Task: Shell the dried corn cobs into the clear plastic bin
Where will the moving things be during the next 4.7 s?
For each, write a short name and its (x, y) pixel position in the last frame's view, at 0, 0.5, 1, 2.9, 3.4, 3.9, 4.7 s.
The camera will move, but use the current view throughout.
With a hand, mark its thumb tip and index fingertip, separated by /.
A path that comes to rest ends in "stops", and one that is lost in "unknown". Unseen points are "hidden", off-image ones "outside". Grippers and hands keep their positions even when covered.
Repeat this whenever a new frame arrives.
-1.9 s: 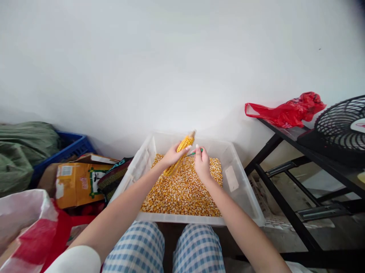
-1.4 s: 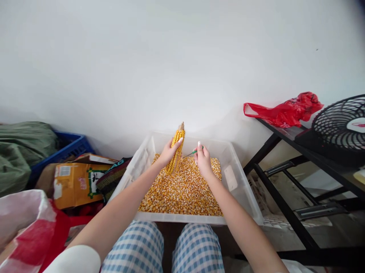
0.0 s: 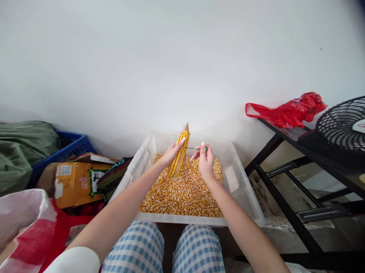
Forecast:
green-handled screwdriver: (197, 149) (196, 150) (195, 150) (195, 156) (195, 155) (198, 152) (195, 153)
right hand: (204, 147)/(198, 149) (201, 149)/(196, 152) (200, 149)/(195, 151) (194, 154)/(190, 157) (193, 156)/(189, 158) (202, 150)/(196, 155) (204, 146)/(197, 152)

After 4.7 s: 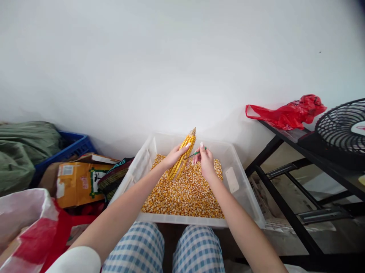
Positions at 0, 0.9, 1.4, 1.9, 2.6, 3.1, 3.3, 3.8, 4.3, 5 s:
dried yellow corn cob: (182, 155) (180, 154) (179, 154) (181, 151) (177, 148) (178, 150) (177, 150) (176, 150) stops
right hand: (204, 146)/(197, 153) (201, 147)/(195, 153) (202, 147)/(196, 153) (186, 152)/(182, 154) (192, 148)/(190, 152) (206, 144)/(199, 146) (195, 149)/(189, 150) (196, 149)/(193, 148) (195, 151)/(192, 148) (191, 155)/(187, 151)

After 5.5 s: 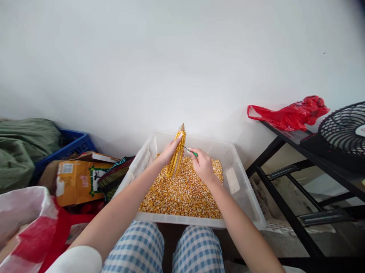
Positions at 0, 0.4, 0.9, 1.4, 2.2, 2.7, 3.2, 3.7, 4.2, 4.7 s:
dried yellow corn cob: (177, 152) (177, 152) (173, 154) (171, 160) (173, 158) (171, 157) (170, 159) (175, 158) (175, 157) hidden
green-handled screwdriver: (191, 152) (191, 152) (189, 156) (188, 158) (189, 160) (189, 161) (188, 158) (188, 163) (188, 164) (188, 169)
left hand: (180, 138)/(184, 145) (180, 138)/(184, 145) (183, 144)/(182, 144) (185, 147)/(185, 144) (186, 155)/(186, 150) (184, 147)/(183, 150) (182, 144)/(183, 150) (187, 155)/(187, 151) (186, 157)/(186, 155) unknown
right hand: (192, 155)/(189, 151) (192, 155)/(189, 151) (191, 158)/(191, 160) (190, 160)/(191, 163) (190, 162)/(191, 165) (189, 164)/(189, 167) (190, 159)/(190, 163) (187, 165)/(189, 169) (186, 165)/(187, 170) (184, 172)/(185, 175)

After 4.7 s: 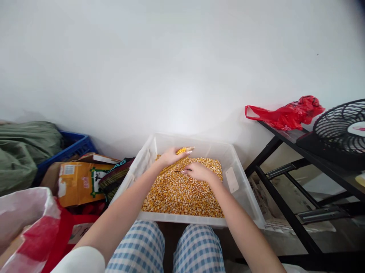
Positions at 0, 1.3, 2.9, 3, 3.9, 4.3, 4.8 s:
green-handled screwdriver: (188, 169) (189, 154) (188, 159) (191, 161) (190, 166) (191, 152) (191, 154)
right hand: (183, 172)/(185, 175) (190, 156)/(188, 158) (189, 161)/(191, 167) (190, 163)/(191, 167) (186, 168)/(187, 172) (192, 155)/(189, 156) (191, 155)/(190, 160)

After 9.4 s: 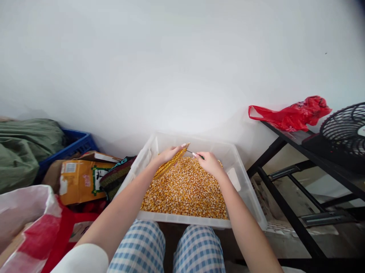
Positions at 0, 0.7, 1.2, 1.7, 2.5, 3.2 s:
green-handled screwdriver: (195, 154) (195, 154) (195, 158) (196, 154) (196, 153) (198, 165)
left hand: (184, 147)/(184, 154) (184, 147)/(183, 154) (185, 154)/(184, 158) (183, 146)/(184, 154) (185, 148)/(185, 157) (187, 166)/(181, 168)
right hand: (195, 155)/(194, 158) (195, 155)/(194, 160) (195, 160)/(195, 165) (197, 155)/(199, 163) (197, 154)/(195, 160) (197, 167)/(198, 171)

